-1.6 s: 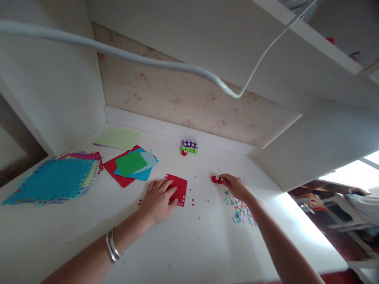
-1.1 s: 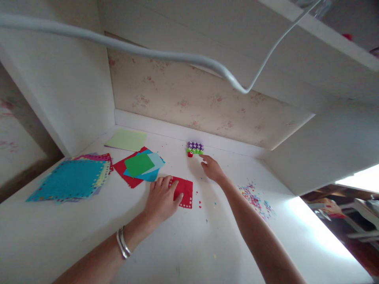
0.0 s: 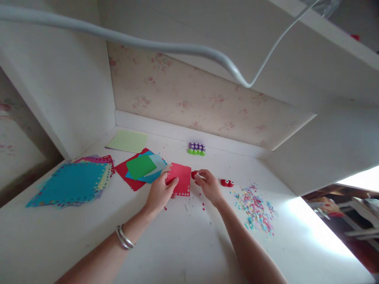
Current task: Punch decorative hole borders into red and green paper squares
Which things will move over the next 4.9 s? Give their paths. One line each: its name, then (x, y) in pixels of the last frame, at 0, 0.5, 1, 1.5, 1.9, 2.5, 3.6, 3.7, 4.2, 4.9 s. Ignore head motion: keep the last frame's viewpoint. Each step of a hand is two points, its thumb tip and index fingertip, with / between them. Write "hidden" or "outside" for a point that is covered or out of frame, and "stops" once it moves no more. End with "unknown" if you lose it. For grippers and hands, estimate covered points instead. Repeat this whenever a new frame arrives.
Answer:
small red paper square with punched border: (179, 179) (182, 180) (181, 180) (182, 181) (183, 186) (182, 189) stops
red mini craft punch: (194, 174) (196, 183) (195, 184) (193, 187) (190, 191) (189, 194) (189, 193) (189, 193) (194, 194) (201, 196)
left hand: (179, 178)/(177, 177) (181, 179)/(178, 178) (179, 180)/(177, 180) (179, 181)/(177, 182) (180, 188)/(176, 173) (182, 199)/(185, 190) (182, 200)/(186, 189) (182, 200)/(186, 189) (182, 200)/(186, 190) (180, 196)/(182, 188)
right hand: (196, 175)/(196, 174) (196, 186)/(198, 182) (196, 187)/(196, 183) (193, 190)/(193, 185) (194, 184)/(191, 185) (190, 184)/(185, 181) (190, 186)/(184, 181) (189, 186)/(184, 181) (188, 187)/(183, 181) (198, 196)/(195, 193)

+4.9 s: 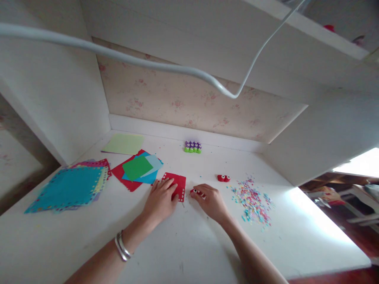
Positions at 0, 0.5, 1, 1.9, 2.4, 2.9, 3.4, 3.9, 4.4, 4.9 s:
small red paper square with punched border: (176, 186) (176, 186) (176, 186) (173, 188) (173, 178) (180, 182) (180, 182) (180, 183) (181, 187) (181, 189)
red mini craft punch: (195, 192) (236, 176) (231, 179) stops
green mini craft punch: (198, 151) (198, 151) (198, 151) (198, 151) (191, 178) (194, 184) (193, 184) (193, 184) (191, 188) (191, 191)
left hand: (176, 194)/(178, 186) (175, 195)/(178, 185) (175, 194)/(179, 186) (169, 192)/(165, 172) (174, 181)/(174, 177) (181, 185)/(180, 183) (181, 185)/(179, 183) (181, 187)/(180, 184) (180, 190)/(178, 184) (180, 193)/(175, 171)
right hand: (194, 192)/(191, 190) (239, 178)/(236, 173) (234, 177)/(232, 171) (199, 152)/(198, 150) (194, 178)/(194, 177) (195, 185)/(194, 180) (195, 185)/(194, 181) (193, 187)/(194, 181) (191, 188)/(190, 186) (194, 185)/(190, 189)

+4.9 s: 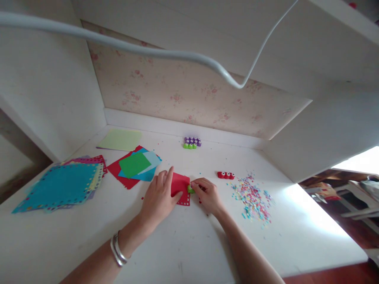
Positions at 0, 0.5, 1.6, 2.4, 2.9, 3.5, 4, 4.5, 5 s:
small red paper square with punched border: (179, 187) (181, 190) (181, 190) (179, 189) (177, 179) (181, 186) stops
left hand: (179, 190)/(173, 168) (183, 198)/(182, 189) (185, 201)/(182, 188) (185, 203)/(180, 186) (169, 195)/(183, 176) (170, 193)/(185, 181) stops
right hand: (193, 183)/(190, 186) (193, 183)/(190, 187) (196, 181)/(194, 187) (196, 182)/(194, 181) stops

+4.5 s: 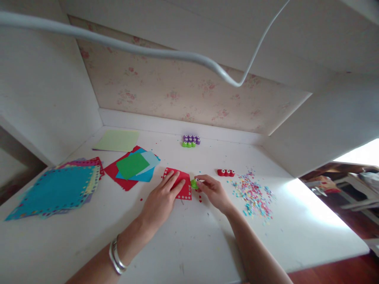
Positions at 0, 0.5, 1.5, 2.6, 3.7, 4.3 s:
left hand: (169, 191)/(184, 181) (169, 192)/(183, 181) (189, 206)/(187, 189) (187, 204)/(187, 189) (189, 193)/(189, 187) (190, 191)/(188, 191)
right hand: (198, 182)/(194, 179) (197, 183)/(194, 180) (194, 178)/(189, 176) (187, 181)/(182, 175) (188, 180)/(182, 176) (191, 182)/(190, 177)

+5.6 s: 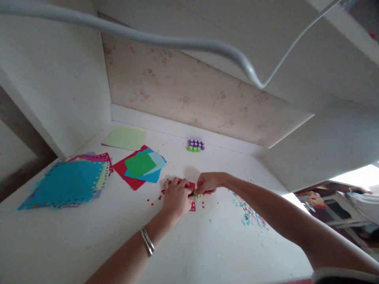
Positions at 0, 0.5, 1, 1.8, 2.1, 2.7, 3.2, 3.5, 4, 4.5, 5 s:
small red paper square with punched border: (189, 194) (189, 194) (189, 194) (189, 194) (189, 194) (189, 194) (189, 194) (189, 194) (189, 194) (189, 194) (180, 193)
green mini craft punch: (198, 194) (195, 193) (195, 193) (196, 191) (196, 193) (202, 196) (222, 178) (236, 171) (234, 176) stops
left hand: (196, 195)/(193, 195) (195, 195)/(192, 195) (194, 194)/(193, 195) (195, 193)/(193, 193) (194, 198)/(192, 191) (191, 199)/(189, 192) (182, 191)/(186, 185) (182, 191)/(186, 185) (183, 191)/(186, 186) (178, 195)/(177, 178) (176, 196)/(177, 179)
right hand: (194, 196)/(204, 195) (196, 194)/(202, 196) (196, 194)/(203, 195) (194, 195)/(201, 195) (197, 193)/(197, 189) (204, 198)/(199, 188) (225, 181)/(221, 178) (239, 171)/(234, 167) (241, 177)/(234, 172) (205, 156)/(199, 149) (201, 156)/(200, 156)

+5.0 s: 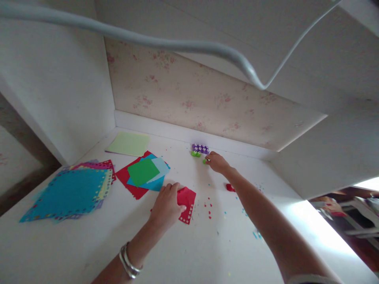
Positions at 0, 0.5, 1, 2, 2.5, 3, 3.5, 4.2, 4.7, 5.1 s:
small red paper square with punched border: (185, 203) (187, 205) (197, 202) (195, 205) (196, 208) (196, 208) (197, 208) stops
green mini craft punch: (205, 161) (208, 191) (209, 197) (208, 199) (209, 199) (210, 198) (210, 199) (207, 202) stops
left hand: (181, 206)/(182, 188) (182, 204)/(183, 191) (197, 200)/(196, 195) (194, 202)/(195, 194) (194, 205)/(198, 194) (195, 205)/(198, 198) (196, 205)/(199, 198) stops
right hand: (207, 162)/(205, 162) (212, 194)/(210, 188) (213, 202)/(211, 193) (210, 204)/(210, 196) (212, 204)/(211, 195) (213, 202)/(212, 194) (213, 203)/(211, 195) (211, 204)/(208, 197) stops

